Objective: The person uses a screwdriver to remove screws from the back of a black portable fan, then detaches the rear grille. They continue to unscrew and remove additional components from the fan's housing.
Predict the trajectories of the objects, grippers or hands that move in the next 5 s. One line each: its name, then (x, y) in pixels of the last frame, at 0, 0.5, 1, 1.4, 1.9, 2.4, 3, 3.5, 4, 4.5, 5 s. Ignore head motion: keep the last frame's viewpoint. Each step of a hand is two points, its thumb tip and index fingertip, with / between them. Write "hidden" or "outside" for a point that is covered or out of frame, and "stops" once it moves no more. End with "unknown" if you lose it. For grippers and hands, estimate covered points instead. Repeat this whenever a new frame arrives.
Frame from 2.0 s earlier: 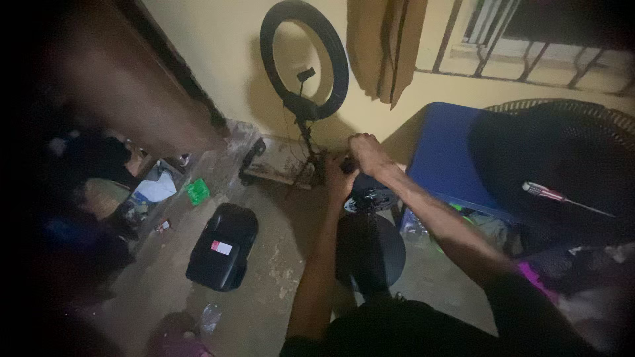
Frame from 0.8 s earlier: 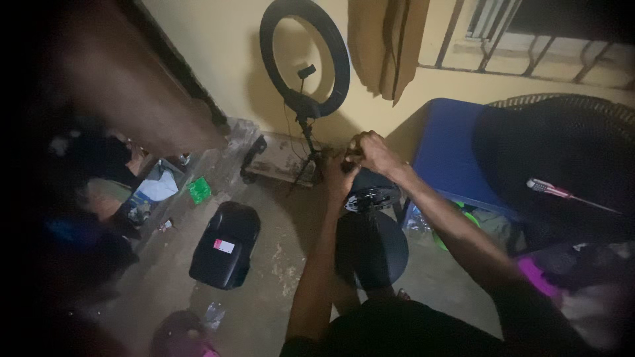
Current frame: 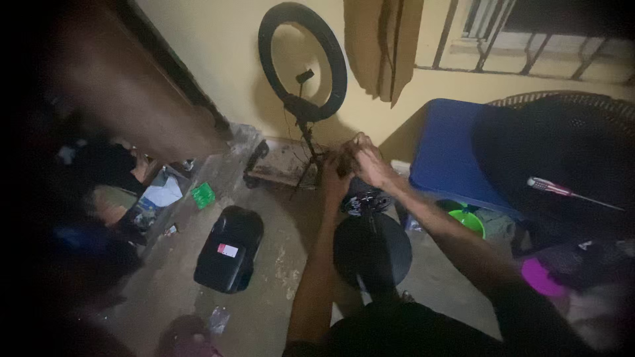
screwdriver with red, white and blue handle: (568, 191) (568, 191) (568, 191) (568, 191) (568, 191) (568, 191) (568, 191) (581, 213) (594, 171) (474, 176) (410, 201)
small black fan knob: (344, 167) (340, 169) (351, 160) (478, 151) (580, 184) (615, 177) (629, 165) (630, 157) (630, 157) hidden hidden
left hand: (359, 168)/(340, 149) (354, 169)/(342, 157) (364, 152)/(355, 144) (484, 162)/(483, 144) (594, 190)/(589, 177) (606, 195)/(617, 174) (622, 198)/(613, 171) (598, 208)/(581, 193) (593, 153)/(590, 155) (499, 82)/(497, 78) (357, 132)/(365, 130)
right hand: (350, 160)/(343, 147) (356, 139)/(352, 133) (398, 131)/(392, 126) (487, 154)/(484, 144) (590, 186)/(586, 180) (610, 190)/(598, 187) (629, 188)/(615, 182) (612, 202)/(591, 201) (627, 164)/(611, 163) (500, 160)/(487, 171) (418, 189)/(410, 194)

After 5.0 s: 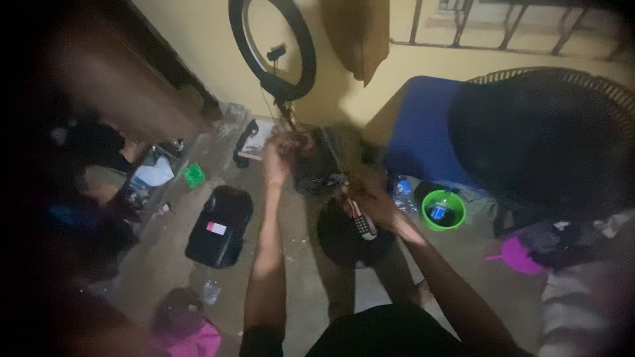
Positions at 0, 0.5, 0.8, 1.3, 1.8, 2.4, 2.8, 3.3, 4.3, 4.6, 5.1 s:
screwdriver with red, white and blue handle: (350, 198) (354, 216) (365, 215) (373, 207) (365, 201) (359, 201) (359, 198) (355, 196) (347, 222) stops
left hand: (285, 132)/(295, 130) (329, 142)/(326, 138) (333, 136)/(328, 139) (335, 133)/(331, 129) (321, 136)/(323, 132) (321, 142)/(326, 136) (322, 149)/(327, 144) (316, 165)/(320, 161) (339, 169)/(338, 166) (333, 173)/(332, 168) (334, 169)/(330, 165)
right hand: (344, 190)/(340, 194) (348, 210)/(352, 187) (359, 210)/(362, 187) (368, 204)/(368, 180) (355, 197)/(355, 173) (349, 200)/(346, 174) (354, 205)/(346, 179) (368, 217)/(348, 190) (338, 224)/(343, 204) stops

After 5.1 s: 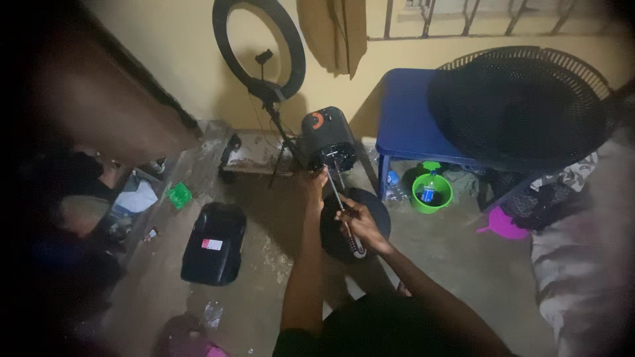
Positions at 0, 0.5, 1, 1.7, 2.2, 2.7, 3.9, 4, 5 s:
screwdriver with red, white and blue handle: (344, 215) (341, 208) (343, 198) (343, 190) (342, 186) (340, 185) stops
left hand: (326, 167)/(320, 164) (325, 167)/(319, 163) (332, 170)/(338, 169) (336, 166)/(340, 170) (334, 173)/(342, 173) (336, 170)/(342, 175) (338, 169)/(339, 173) (332, 171)/(335, 173) (332, 172)/(333, 173)
right hand: (340, 213)/(339, 195) (337, 208)/(335, 193) (342, 193)/(342, 187) (348, 190)/(341, 190) (351, 192)/(339, 195) (342, 193)/(339, 196) (339, 193)/(334, 195) (346, 193)/(337, 193) (340, 196)/(337, 196)

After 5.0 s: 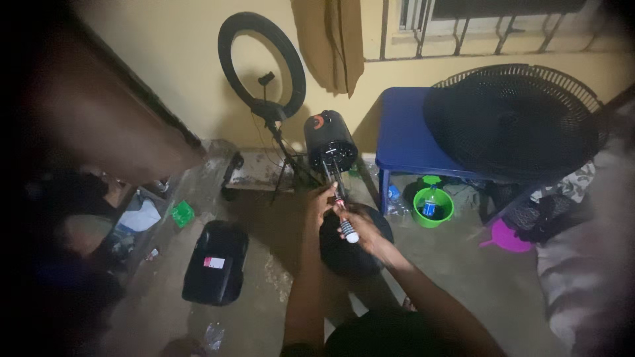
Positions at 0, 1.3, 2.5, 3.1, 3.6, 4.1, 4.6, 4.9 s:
screwdriver with red, white and blue handle: (339, 202) (347, 207) (371, 208) stops
left hand: (334, 186)/(336, 187) (327, 176)/(325, 171) (359, 198)/(363, 200) (360, 196)/(354, 186) (357, 197)/(352, 186) (354, 190)/(347, 178) (350, 182)/(343, 169) (346, 177)/(345, 167)
right hand: (343, 209)/(339, 210) (361, 214)/(346, 223) (383, 214)/(370, 216) (382, 217)/(372, 218) (380, 217)/(370, 217) (377, 211)/(366, 218) (381, 211)/(371, 215) (380, 209)/(372, 217)

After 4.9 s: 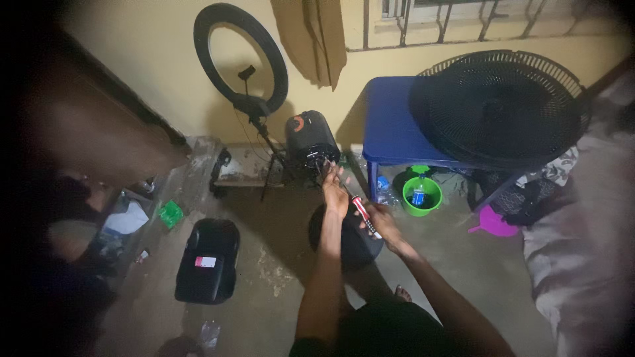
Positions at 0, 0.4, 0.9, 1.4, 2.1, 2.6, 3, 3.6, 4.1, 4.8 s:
left hand: (332, 172)/(331, 161) (329, 171)/(335, 163) (333, 170)/(326, 160) (336, 169)/(326, 159) (337, 171)/(325, 159) (332, 169)/(326, 158) (327, 167)/(325, 157) (332, 165)/(335, 156) (330, 157)/(339, 152) (326, 151)/(330, 156)
right hand: (367, 203)/(359, 211) (364, 197)/(363, 207) (365, 201)/(362, 212) (368, 204)/(355, 210) (363, 203)/(351, 208) (362, 195)/(364, 203) (360, 195)/(368, 197) (362, 194)/(368, 194) stops

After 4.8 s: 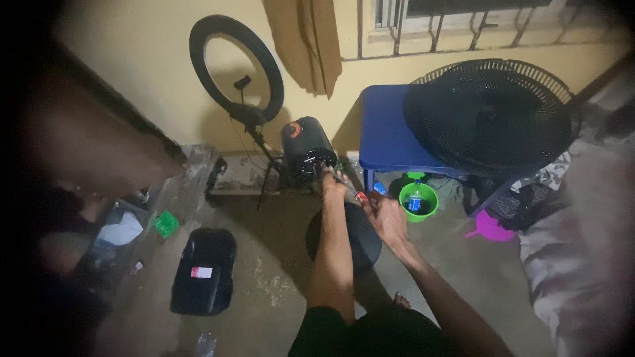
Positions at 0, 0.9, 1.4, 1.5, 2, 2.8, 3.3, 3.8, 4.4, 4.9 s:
screwdriver with red, white and blue handle: (360, 196) (360, 197) (361, 198) (359, 197) (359, 196) (350, 201) (350, 201) (349, 202) (363, 211) (369, 206)
left hand: (325, 158)/(328, 163) (321, 159)/(325, 163) (321, 160)/(324, 162) (322, 161)/(325, 163) (323, 162)/(326, 164) (329, 164)/(337, 162) (325, 162)/(335, 160) (320, 160)/(329, 159) (324, 168)/(329, 163) (333, 172)/(334, 165)
right hand: (361, 198)/(367, 198) (363, 201)/(372, 206) (364, 203)/(370, 200) (363, 201)/(366, 195) (363, 203)/(368, 199) (361, 209)/(354, 208) (361, 206)/(355, 208) (362, 207)/(354, 209) (375, 215)/(368, 215) (381, 211)/(374, 215)

